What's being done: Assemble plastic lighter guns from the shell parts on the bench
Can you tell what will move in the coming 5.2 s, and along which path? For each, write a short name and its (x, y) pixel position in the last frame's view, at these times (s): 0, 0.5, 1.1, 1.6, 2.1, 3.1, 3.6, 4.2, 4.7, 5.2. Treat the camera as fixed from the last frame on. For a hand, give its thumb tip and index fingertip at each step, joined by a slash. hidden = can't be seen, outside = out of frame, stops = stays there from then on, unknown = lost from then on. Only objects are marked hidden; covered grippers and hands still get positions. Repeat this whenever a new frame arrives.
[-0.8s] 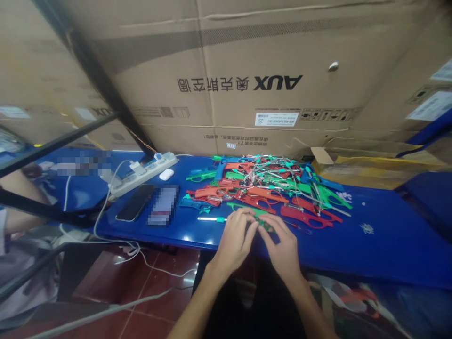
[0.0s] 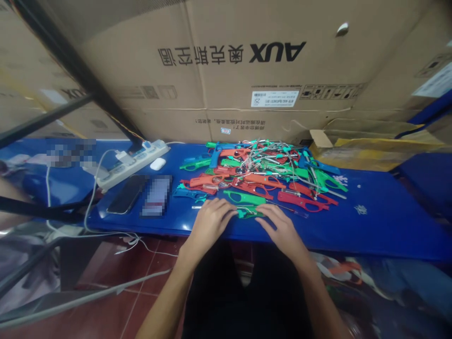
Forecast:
left hand: (237, 213)/(236, 213) (240, 210)/(238, 210) (245, 209)/(242, 210) (244, 208)/(241, 210) (244, 210)/(243, 211) (246, 207)/(245, 207) (245, 215)/(246, 208) (233, 213)/(235, 208) stops
right hand: (259, 219)/(253, 211) (260, 218)/(250, 216) (261, 216)/(254, 218) (261, 216)/(255, 218) (262, 217)/(255, 218) (262, 216)/(255, 217) (252, 226)/(248, 211) (254, 223)/(248, 214) (262, 221)/(256, 211) (366, 207)/(362, 202)

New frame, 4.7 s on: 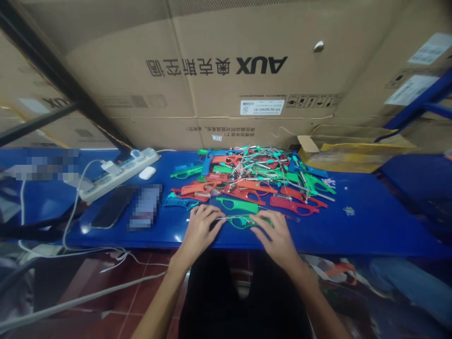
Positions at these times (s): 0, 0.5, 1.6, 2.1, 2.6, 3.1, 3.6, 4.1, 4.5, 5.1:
clear plastic gas tank: hidden hidden hidden hidden hidden (239, 162) (245, 165) (252, 171) stops
small pale plastic valve lever: hidden hidden hidden hidden hidden (324, 165) (263, 165) (260, 169) stops
left hand: (226, 219)/(226, 219) (224, 218)/(225, 215) (265, 181)/(266, 183) (302, 186)/(301, 186) unknown
right hand: (255, 228)/(248, 218) (353, 208)/(349, 204) (334, 183)/(333, 185) unknown

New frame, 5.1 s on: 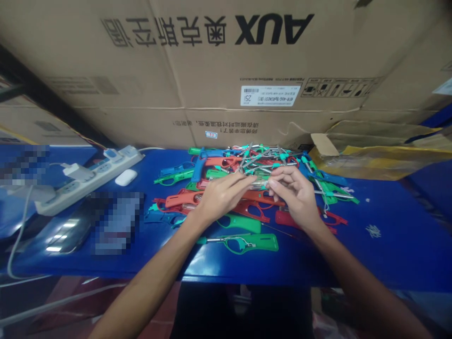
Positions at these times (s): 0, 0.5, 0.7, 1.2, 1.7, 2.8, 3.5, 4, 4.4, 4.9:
clear plastic gas tank: (259, 185) (261, 185) (261, 188) (263, 190) (265, 190) (280, 225) (268, 269) (277, 232) (267, 240) (267, 246)
small pale plastic valve lever: (269, 183) (269, 184) (269, 188) (270, 191) (271, 190) (293, 228) (270, 266) (267, 221) (255, 234) (254, 244)
left hand: (247, 186)/(255, 179) (249, 189)/(258, 180) (247, 190)/(259, 184) (243, 194)/(257, 187) (247, 194)/(256, 189) (258, 226)/(274, 213) (263, 273)/(275, 262) (245, 235)/(246, 231) (242, 240)/(247, 241) (239, 242)/(246, 242)
right hand: (270, 183)/(272, 177) (272, 185)/(274, 181) (270, 187)/(273, 185) (269, 190)/(272, 190) (270, 193)/(265, 189) (286, 247)/(285, 226) (263, 275)/(263, 271) (277, 241)/(272, 227) (270, 247)/(262, 236) (267, 247)/(261, 241)

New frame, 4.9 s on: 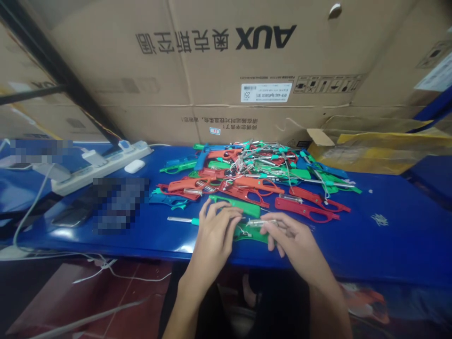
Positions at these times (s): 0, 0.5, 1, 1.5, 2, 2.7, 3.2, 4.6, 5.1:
right hand: (264, 222)/(259, 221) (263, 222)/(259, 219) (261, 223)/(258, 220) (257, 231)/(254, 225) (260, 227)/(256, 222) (260, 230)/(256, 222) (258, 231)/(254, 224) (257, 230)/(252, 224) (261, 226)/(257, 222)

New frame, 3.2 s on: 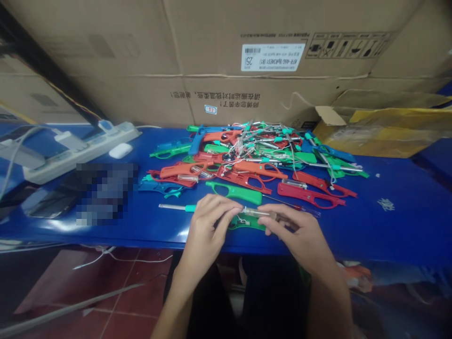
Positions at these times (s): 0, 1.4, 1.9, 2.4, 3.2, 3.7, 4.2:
left hand: (238, 210)/(244, 213) (239, 212)/(245, 214) (239, 210)/(246, 208) (239, 210)/(244, 215) (238, 212)/(245, 217) (241, 220)/(245, 209) (233, 229)/(232, 210)
right hand: (261, 220)/(255, 213) (259, 219)/(254, 212) (264, 214)/(258, 210) (262, 215)/(256, 211) (260, 218)/(255, 214) (266, 213)/(261, 207) (266, 211)/(258, 210)

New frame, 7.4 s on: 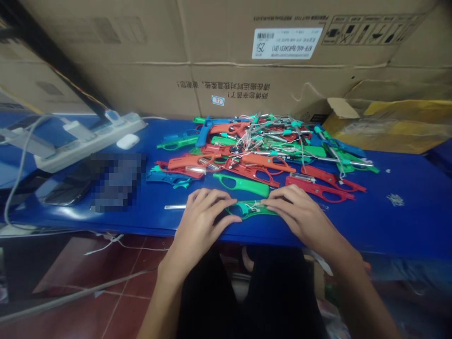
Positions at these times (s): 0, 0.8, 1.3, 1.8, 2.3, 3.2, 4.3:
metal nozzle tube with teal fittings and wire: (193, 206) (195, 208) (195, 209) (196, 211) (197, 209) (202, 206) (202, 207)
left hand: (240, 218)/(239, 203) (239, 218)/(235, 208) (229, 212)/(232, 201) (236, 217)/(238, 207) (237, 216)/(237, 208) (244, 216)/(241, 206) (230, 197)/(225, 182)
right hand: (272, 209)/(261, 206) (262, 222)/(253, 208) (264, 218)/(258, 195) (256, 230)/(249, 208) (257, 223)/(252, 210) (259, 217)/(256, 207) (256, 174)/(255, 163)

